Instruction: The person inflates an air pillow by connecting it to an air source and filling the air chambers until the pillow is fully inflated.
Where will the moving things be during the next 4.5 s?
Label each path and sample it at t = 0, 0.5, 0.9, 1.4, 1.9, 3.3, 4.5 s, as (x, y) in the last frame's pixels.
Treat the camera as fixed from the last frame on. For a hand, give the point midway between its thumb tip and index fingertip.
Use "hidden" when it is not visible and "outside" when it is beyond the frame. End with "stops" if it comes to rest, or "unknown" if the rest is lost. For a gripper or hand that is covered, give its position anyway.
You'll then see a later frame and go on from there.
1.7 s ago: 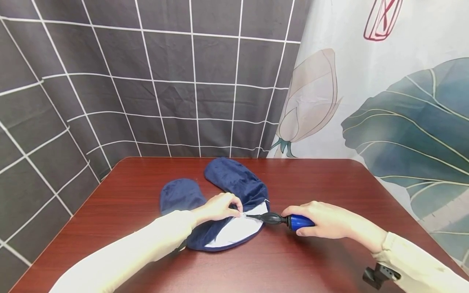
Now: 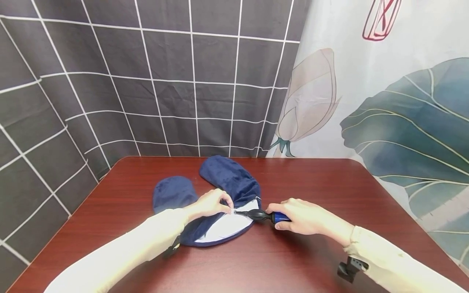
navy U-shaped inflatable neck pillow: (209, 213) (202, 211) (198, 209) (195, 208) (194, 204) stops
blue hand pump with black nozzle: (282, 218) (274, 215) (268, 213) (268, 211) (270, 209) (292, 206) (271, 206)
left hand: (235, 213) (226, 210) (221, 207) (218, 206) (231, 196) (257, 209) (255, 211)
right hand: (275, 222) (266, 219) (260, 217) (263, 214) (272, 213) (298, 208) (274, 207)

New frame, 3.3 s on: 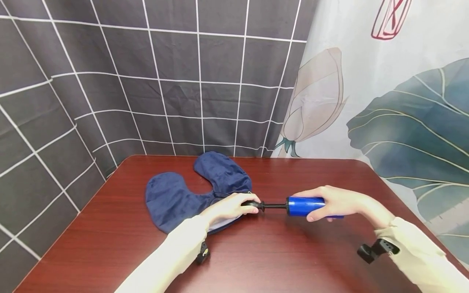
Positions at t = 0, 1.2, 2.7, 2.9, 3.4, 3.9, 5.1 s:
blue hand pump with black nozzle: (298, 207) (276, 206) (278, 204) (288, 203) (308, 202) (279, 204) (295, 203)
right hand: (304, 209) (279, 207) (282, 205) (295, 204) (318, 202) (284, 204) (306, 202)

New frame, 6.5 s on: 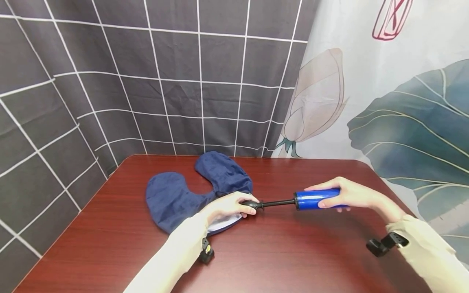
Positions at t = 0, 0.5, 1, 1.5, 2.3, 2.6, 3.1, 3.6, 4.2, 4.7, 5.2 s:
blue hand pump with black nozzle: (303, 200) (275, 203) (296, 200) (300, 199) (275, 204) (277, 206) (305, 203) (295, 201) (280, 207) (309, 204) (284, 204)
right hand: (317, 199) (283, 201) (310, 198) (313, 197) (281, 207) (281, 208) (312, 204) (300, 203) (283, 208) (319, 204) (287, 205)

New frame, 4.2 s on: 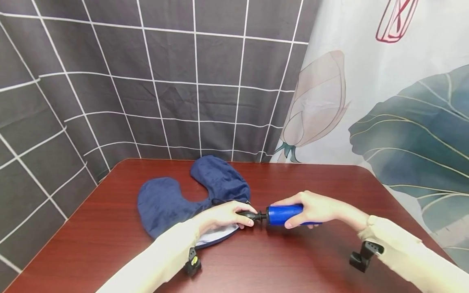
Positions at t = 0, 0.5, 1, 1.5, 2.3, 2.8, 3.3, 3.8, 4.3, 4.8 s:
blue hand pump with black nozzle: (279, 216) (311, 212) (283, 213) (283, 216) (293, 213) (276, 217) (308, 215) (292, 219) (276, 219) (305, 217)
right hand: (282, 217) (321, 212) (287, 213) (289, 217) (297, 213) (279, 217) (319, 215) (298, 219) (280, 220) (317, 217)

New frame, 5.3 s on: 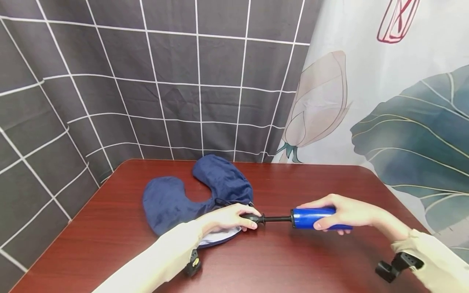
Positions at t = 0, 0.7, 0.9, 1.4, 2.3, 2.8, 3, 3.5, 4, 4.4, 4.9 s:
blue hand pump with black nozzle: (301, 218) (282, 220) (296, 220) (313, 219) (285, 220) (315, 218) (306, 219) (279, 219) (304, 221) (313, 219) (284, 221)
right hand: (311, 218) (289, 221) (307, 220) (327, 219) (293, 220) (330, 217) (318, 217) (286, 219) (318, 221) (329, 218) (291, 220)

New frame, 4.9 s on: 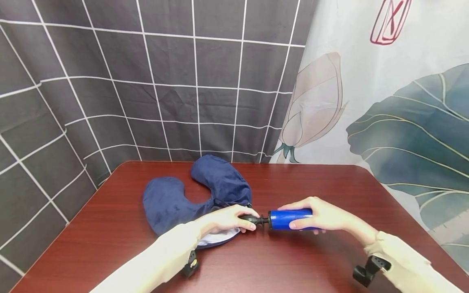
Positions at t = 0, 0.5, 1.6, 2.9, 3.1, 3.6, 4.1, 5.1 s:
blue hand pump with black nozzle: (281, 220) (290, 221) (277, 222) (282, 222) (277, 223) (308, 222) (298, 220) (311, 219)
right hand: (289, 219) (304, 222) (281, 223) (287, 222) (283, 224) (324, 222) (308, 219) (328, 220)

